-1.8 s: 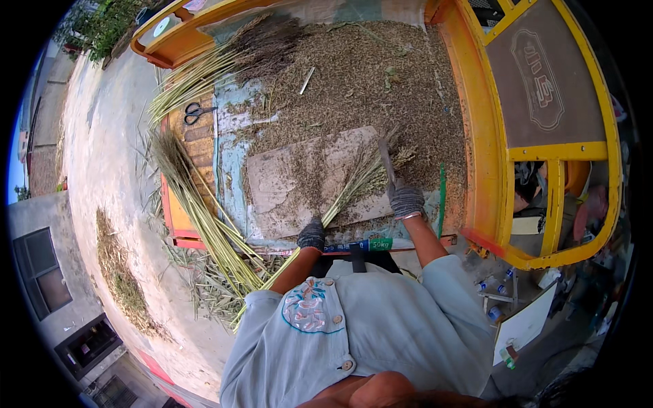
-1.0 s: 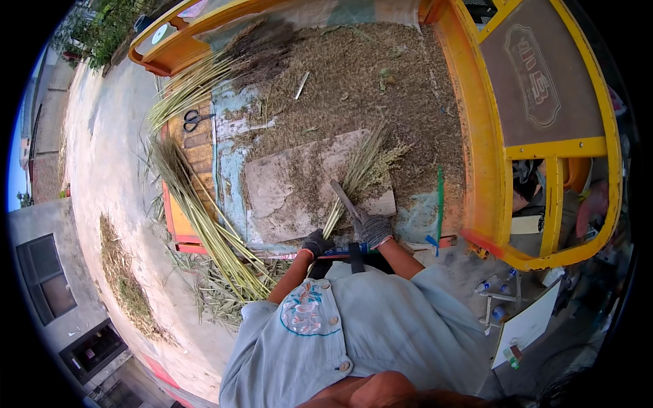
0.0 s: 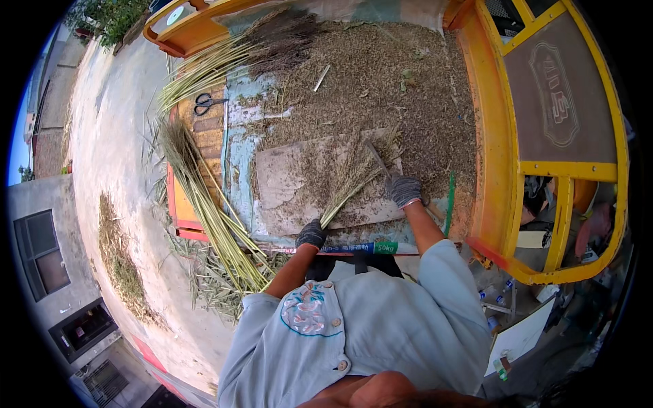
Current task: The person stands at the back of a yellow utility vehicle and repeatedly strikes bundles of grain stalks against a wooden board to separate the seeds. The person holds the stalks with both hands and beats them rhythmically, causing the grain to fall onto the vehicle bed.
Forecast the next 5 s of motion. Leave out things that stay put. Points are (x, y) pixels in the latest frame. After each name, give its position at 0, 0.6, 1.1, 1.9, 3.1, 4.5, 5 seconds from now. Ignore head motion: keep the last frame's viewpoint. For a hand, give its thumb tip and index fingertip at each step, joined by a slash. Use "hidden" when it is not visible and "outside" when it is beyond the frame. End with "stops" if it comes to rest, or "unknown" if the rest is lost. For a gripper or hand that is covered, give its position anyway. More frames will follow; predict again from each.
long knife with wooden handle: (386, 171) (398, 164) (393, 166) (355, 204) (361, 209) (367, 202) (388, 164)
left hand: (324, 228)/(319, 224) (329, 238)/(322, 234) (325, 239)/(319, 235) (313, 233)/(311, 231) (305, 234)/(304, 233) (340, 242)/(337, 244) (319, 234)/(309, 235)
right hand: (389, 176)/(398, 176) (394, 173)/(400, 173) (390, 178)/(398, 176) (361, 213)/(362, 205) (368, 207)/(371, 200) (367, 216)/(376, 210) (391, 177)/(394, 173)

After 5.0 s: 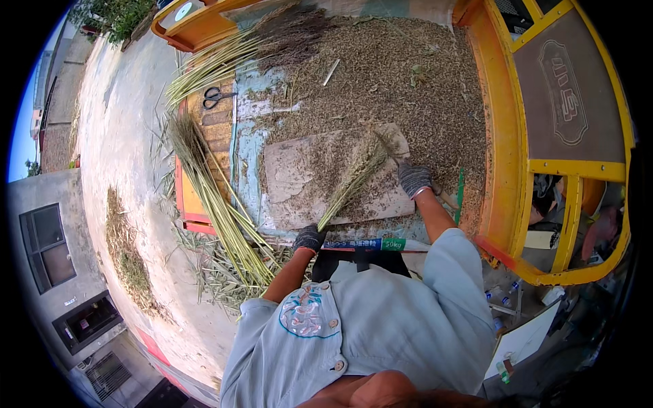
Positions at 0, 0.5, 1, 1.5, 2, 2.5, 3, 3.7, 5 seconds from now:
long knife with wooden handle: (396, 160) (370, 179) (359, 202) (341, 210) (412, 162) (361, 217) (420, 149) (402, 151) (375, 186)
left hand: (326, 230)/(315, 231) (318, 232)/(311, 232) (314, 231)/(307, 230) (310, 233)/(303, 232) (308, 231)/(303, 229) (329, 237)/(324, 230) (329, 234)/(322, 234) (328, 240)/(321, 241) (321, 252)/(329, 253)
right hand: (399, 173)/(402, 169) (374, 192)/(376, 188) (365, 203)/(369, 198) (356, 213)/(357, 206) (409, 173)/(419, 174) (359, 225)/(363, 220) (418, 163)/(424, 161) (403, 159)/(409, 158) (374, 196)/(381, 192)

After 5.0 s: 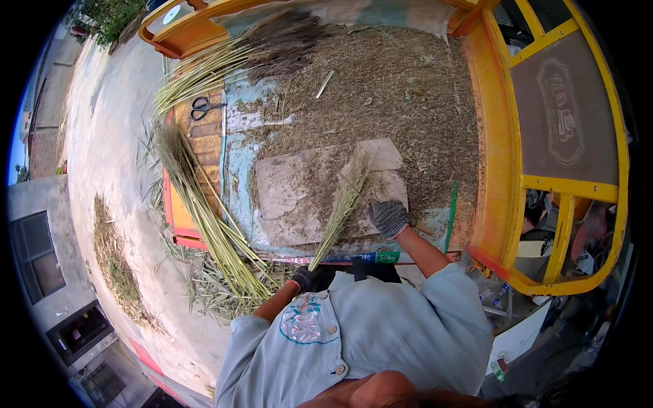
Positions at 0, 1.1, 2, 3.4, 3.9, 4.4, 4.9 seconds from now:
long knife with wooden handle: (372, 202) (418, 174) (359, 227) (339, 217) (396, 168) (397, 164) (367, 197)
left hand: (316, 265)/(324, 266) (338, 256)/(338, 261) (333, 242)/(328, 243) (337, 254)/(326, 254) (326, 249)/(319, 249) (322, 253)/(315, 252) (331, 269)/(326, 275)
right hand: (371, 212)/(378, 208) (409, 182)/(414, 184) (366, 226)/(372, 217) (342, 230)/(349, 224) (394, 180)/(403, 180) (394, 177)/(401, 174) (369, 207)/(376, 202)

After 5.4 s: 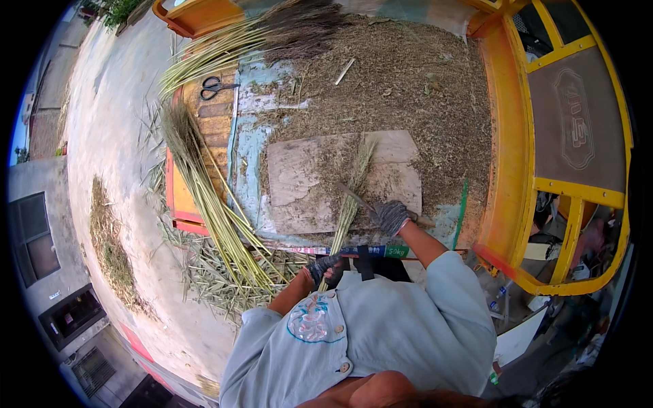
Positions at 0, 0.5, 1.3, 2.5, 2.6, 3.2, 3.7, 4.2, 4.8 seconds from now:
bundle of green grain stalks: (347, 212) (349, 207) (345, 211) (359, 191) (360, 192) (360, 191) (360, 191) (356, 193) (348, 193)
long knife with wooden handle: (370, 208) (361, 219) (390, 166) hidden hidden hidden hidden hidden (379, 183)
left hand: (338, 254)/(333, 263) (340, 256)/(337, 262) (339, 255)/(337, 260) (350, 226)/(354, 230) (348, 225)/(354, 230) (347, 223)/(352, 222) (352, 240)/(351, 236) (347, 230)/(352, 231) (341, 221)/(339, 230)
right hand: (372, 211)/(378, 206) (368, 222)/(376, 214) (392, 180)/(399, 178) (349, 211)/(355, 213) (350, 211)/(354, 213) (348, 214)/(348, 215) (349, 213)/(346, 214) (352, 208)/(349, 207) (376, 198)/(391, 192)

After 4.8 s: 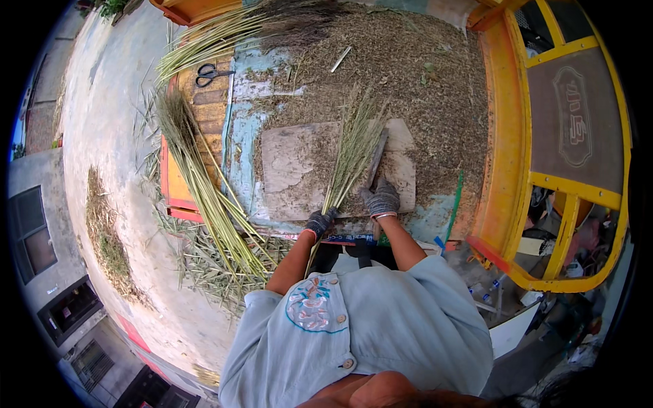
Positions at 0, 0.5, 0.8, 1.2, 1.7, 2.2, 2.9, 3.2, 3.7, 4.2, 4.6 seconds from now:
bundle of green grain stalks: (342, 182) (338, 178) (340, 175) (340, 176) (340, 179) (350, 187) stops
long knife with wooden handle: (373, 171) (343, 203) (391, 138) (386, 151) (407, 144) (379, 195) (377, 196) (378, 195) (367, 207) stops
left hand: (334, 210)/(333, 219) (327, 204)/(319, 210) (324, 202)/(315, 208) (325, 202)/(316, 207) (325, 204)/(313, 203) (335, 216)/(330, 213) (333, 218)/(336, 222) (338, 218)/(344, 234) (333, 221)/(327, 221) (331, 222)/(325, 218) (326, 226)/(327, 213)
right hand: (370, 187)/(385, 181) (357, 206)/(364, 196) (386, 155)/(395, 153) (386, 165)/(395, 160) (406, 158)/(413, 159) (380, 210)/(389, 207) (379, 210)/(387, 205) (379, 209)/(386, 205) (375, 209)/(382, 202) (382, 203)/(391, 198) (374, 212)/(383, 205)

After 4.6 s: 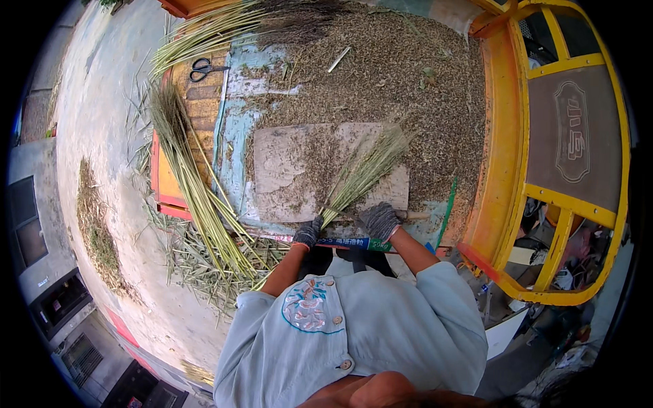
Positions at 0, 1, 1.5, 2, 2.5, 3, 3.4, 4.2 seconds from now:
bundle of green grain stalks: (345, 191) (338, 188) (342, 189) (335, 184) (334, 189) (329, 191) (337, 186) (341, 184)
long knife with wooden handle: (359, 210) (369, 215) (387, 191) (383, 190) (381, 179) (409, 158) (367, 194) (369, 180)
left hand: (317, 226)/(319, 214) (327, 218)/(330, 226) (332, 223)/(331, 228) (324, 222)/(323, 229) (317, 230)/(311, 230) (312, 233)/(310, 232) (325, 225)/(323, 228) (313, 222)/(311, 216)
right hand: (367, 216)/(375, 209) (373, 227)/(381, 224) (392, 203)/(400, 202) (386, 205)/(395, 201) (391, 185)/(401, 187) (406, 172)/(414, 174) (374, 206)/(384, 204) (376, 195)/(386, 191)

